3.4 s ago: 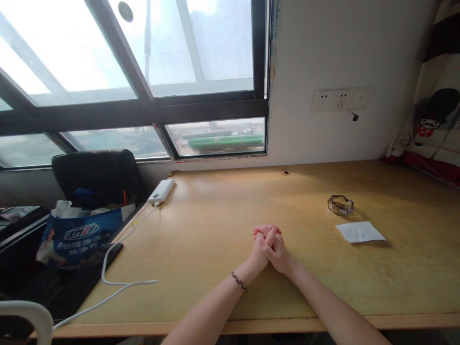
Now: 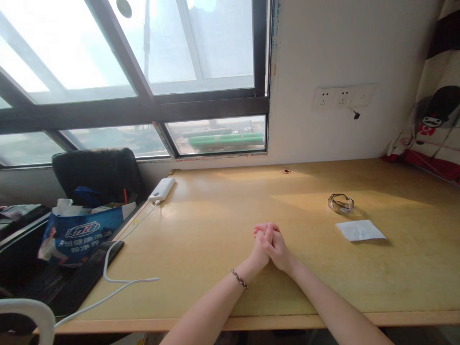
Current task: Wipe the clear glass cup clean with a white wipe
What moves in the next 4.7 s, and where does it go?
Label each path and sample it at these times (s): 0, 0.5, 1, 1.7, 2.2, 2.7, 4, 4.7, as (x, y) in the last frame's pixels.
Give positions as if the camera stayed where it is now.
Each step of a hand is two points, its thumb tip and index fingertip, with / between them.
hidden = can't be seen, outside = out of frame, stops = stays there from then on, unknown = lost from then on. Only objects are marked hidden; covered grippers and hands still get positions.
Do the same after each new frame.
clear glass cup: (341, 204) (341, 204) (341, 204) (341, 204) (341, 204) (341, 204) (344, 203) (262, 218)
white wipe: (361, 230) (361, 230) (361, 230) (361, 230) (361, 230) (361, 230) (325, 224) (273, 255)
left hand: (276, 227)/(278, 230) (283, 228)/(283, 228) (279, 229)/(281, 229) (282, 228)/(281, 227) (278, 228)/(279, 229) (269, 223)/(267, 213) (278, 237)/(283, 241) (260, 214)/(259, 215)
right hand: (262, 236)/(255, 230) (262, 237)/(254, 229) (261, 236)/(254, 230) (262, 237)/(254, 229) (261, 236)/(254, 229) (264, 232)/(270, 210) (334, 207)/(344, 206) (266, 229)/(265, 222)

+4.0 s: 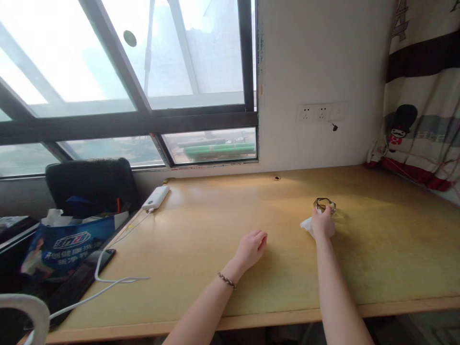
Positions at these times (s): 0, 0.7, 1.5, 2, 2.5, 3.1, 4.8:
clear glass cup: (325, 206) (250, 221) (196, 211) (197, 209) stops
white wipe: (308, 225) (257, 252) (255, 252) (257, 250) (253, 235) (214, 243) (184, 233)
left hand: (265, 239)/(269, 242) (249, 217)/(249, 219) (192, 207)/(196, 211) unknown
right hand: (317, 210)/(327, 208) (254, 231)/(253, 225) (254, 231)/(253, 228) (255, 231)/(254, 226) (260, 225)/(261, 220) (238, 270)/(230, 259) (248, 236)/(246, 228)

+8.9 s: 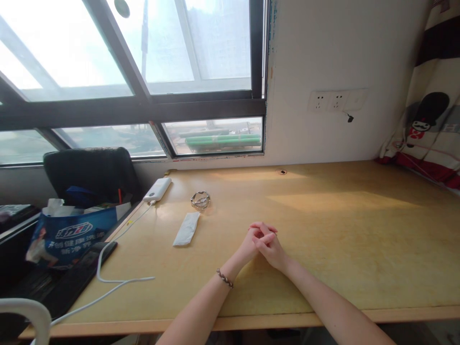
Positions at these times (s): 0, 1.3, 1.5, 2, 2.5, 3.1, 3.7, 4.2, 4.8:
white wipe: (187, 229) (187, 229) (187, 229) (187, 229) (187, 229) (186, 229) (249, 222) (258, 228) (262, 225)
left hand: (273, 237)/(274, 234) (272, 237)/(274, 234) (271, 237)/(274, 234) (271, 237)/(274, 234) (273, 238)/(276, 233) (198, 222)/(193, 220) (253, 219)/(256, 223) (261, 223)/(262, 232) (244, 215)/(240, 207)
right hand: (255, 238)/(251, 228) (255, 239)/(252, 228) (255, 238)/(252, 227) (255, 238)/(251, 227) (255, 238)/(252, 225) (273, 216)/(274, 209) (265, 219)/(262, 223) (266, 221)/(263, 223) (268, 220)/(267, 223)

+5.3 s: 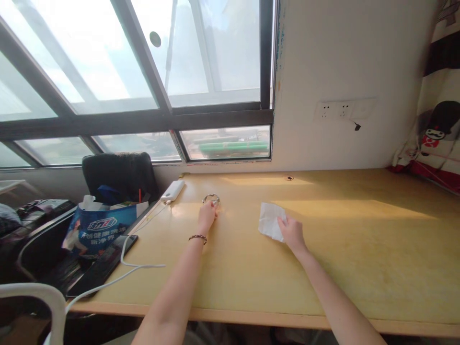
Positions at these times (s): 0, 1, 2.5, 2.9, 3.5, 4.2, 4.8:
clear glass cup: (229, 206) (275, 215) (265, 222) (266, 228) (265, 231) (264, 231) (263, 227)
white wipe: (272, 221) (277, 226) (272, 237) (273, 240) (271, 241) (271, 243) (274, 236)
right hand: (281, 218)/(280, 223) (276, 220)/(272, 223) (274, 221)/(272, 237) (273, 225)/(273, 234) (271, 225)/(273, 236) (271, 225)/(274, 237) (274, 221)/(275, 232)

